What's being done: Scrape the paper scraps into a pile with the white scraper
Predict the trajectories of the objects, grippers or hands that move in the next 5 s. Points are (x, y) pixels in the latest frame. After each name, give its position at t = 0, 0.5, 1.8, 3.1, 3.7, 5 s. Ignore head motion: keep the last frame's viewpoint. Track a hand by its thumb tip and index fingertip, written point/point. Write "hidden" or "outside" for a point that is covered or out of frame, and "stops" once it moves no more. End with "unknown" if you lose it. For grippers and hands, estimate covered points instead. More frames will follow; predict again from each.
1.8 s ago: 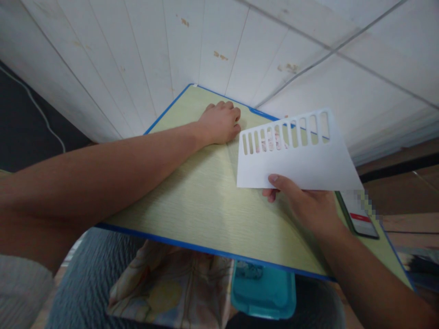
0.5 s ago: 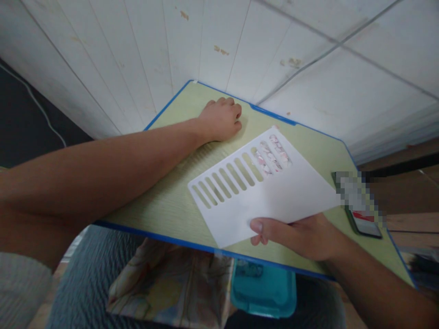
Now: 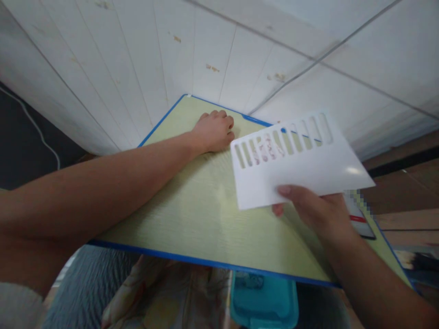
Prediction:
white slotted plastic scraper: (296, 166) (319, 154) (295, 162) (301, 160) (286, 172) (275, 181)
right hand: (268, 185)/(277, 202) (296, 166)/(306, 178) (270, 177)/(281, 191) (272, 175)/(286, 193) (262, 189)/(278, 205) (249, 206)/(269, 226)

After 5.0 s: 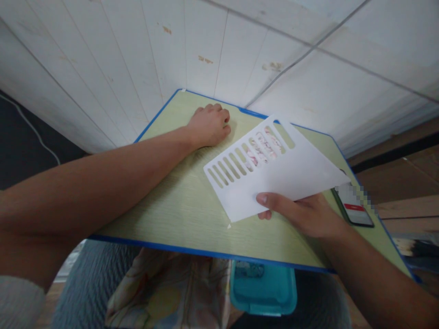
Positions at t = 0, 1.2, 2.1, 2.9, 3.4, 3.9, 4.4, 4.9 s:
white slotted plastic scraper: (270, 172) (280, 163) (263, 176) (249, 191) (300, 151) (284, 154) (268, 175) (267, 195)
right hand: (245, 197)/(266, 217) (252, 184)/(268, 197) (241, 208)/(255, 219) (235, 228)/(252, 246) (265, 170)/(276, 192) (254, 172)/(272, 190) (251, 198)/(266, 206) (262, 219)/(271, 217)

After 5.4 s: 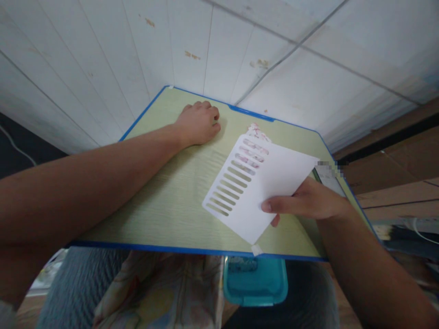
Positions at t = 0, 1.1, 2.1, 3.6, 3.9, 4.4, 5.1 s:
white slotted plastic scraper: (258, 186) hidden (305, 201) (285, 140) (284, 136) (298, 164) (292, 205)
pile of white and pink paper scraps: (254, 146) (254, 146) (254, 146) (243, 150) (244, 154) (250, 151) (250, 151)
left hand: (217, 123)/(217, 121) (216, 123)/(216, 121) (183, 152)/(179, 137) (195, 117)/(194, 111) (198, 116)/(198, 112) (201, 118)/(201, 116) (203, 117)/(202, 115)

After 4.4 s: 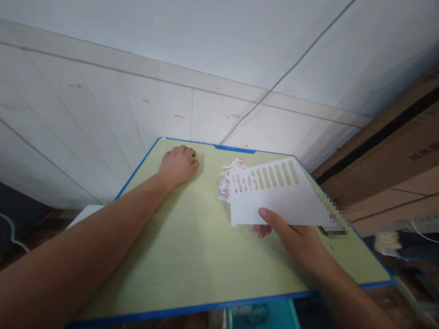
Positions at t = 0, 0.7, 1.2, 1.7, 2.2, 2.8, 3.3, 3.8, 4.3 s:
white slotted plastic scraper: (280, 196) (286, 235) (289, 235) (288, 231) (308, 213) (282, 222) (296, 233) (296, 235) (305, 210)
right hand: (257, 205)/(259, 227) (274, 253)/(285, 267) (274, 252)/(285, 269) (279, 248)/(287, 263) (286, 220)/(284, 229) (263, 235)/(271, 265) (279, 248)/(294, 268) (286, 249)/(293, 252) (281, 218)/(286, 224)

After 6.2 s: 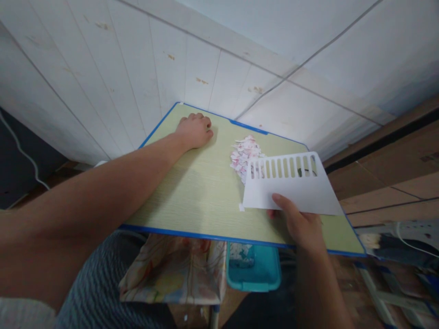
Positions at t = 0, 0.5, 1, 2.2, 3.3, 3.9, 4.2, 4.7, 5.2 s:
white slotted plastic scraper: (289, 185) (284, 200) (287, 198) (275, 188) (270, 190) (292, 178) (281, 171) (276, 180) (282, 177)
right hand: (270, 194)/(276, 214) (276, 209)/(283, 215) (276, 207)/(281, 211) (255, 196)/(260, 220) (253, 202)/(262, 229) (271, 185)/(261, 194) (261, 179)/(249, 190) (262, 189)/(261, 210) (266, 186)/(260, 204)

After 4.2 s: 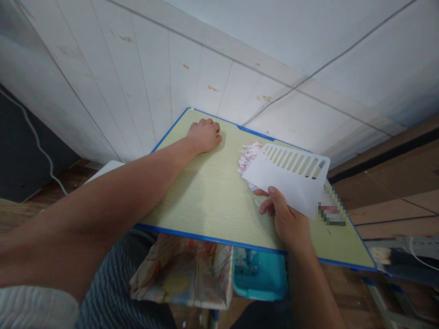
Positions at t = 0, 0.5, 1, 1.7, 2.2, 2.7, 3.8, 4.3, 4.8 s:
white slotted plastic scraper: (289, 178) (284, 187) (290, 184) (294, 185) (292, 185) (283, 190) (264, 207) (269, 199) (274, 196)
right hand: (269, 185)/(256, 195) (270, 195)/(268, 216) (274, 193)/(268, 210) (275, 193)/(269, 208) (275, 194)/(269, 215) (271, 202)/(268, 221) (257, 222)/(262, 245) (259, 214)/(263, 240) (266, 211)/(268, 235)

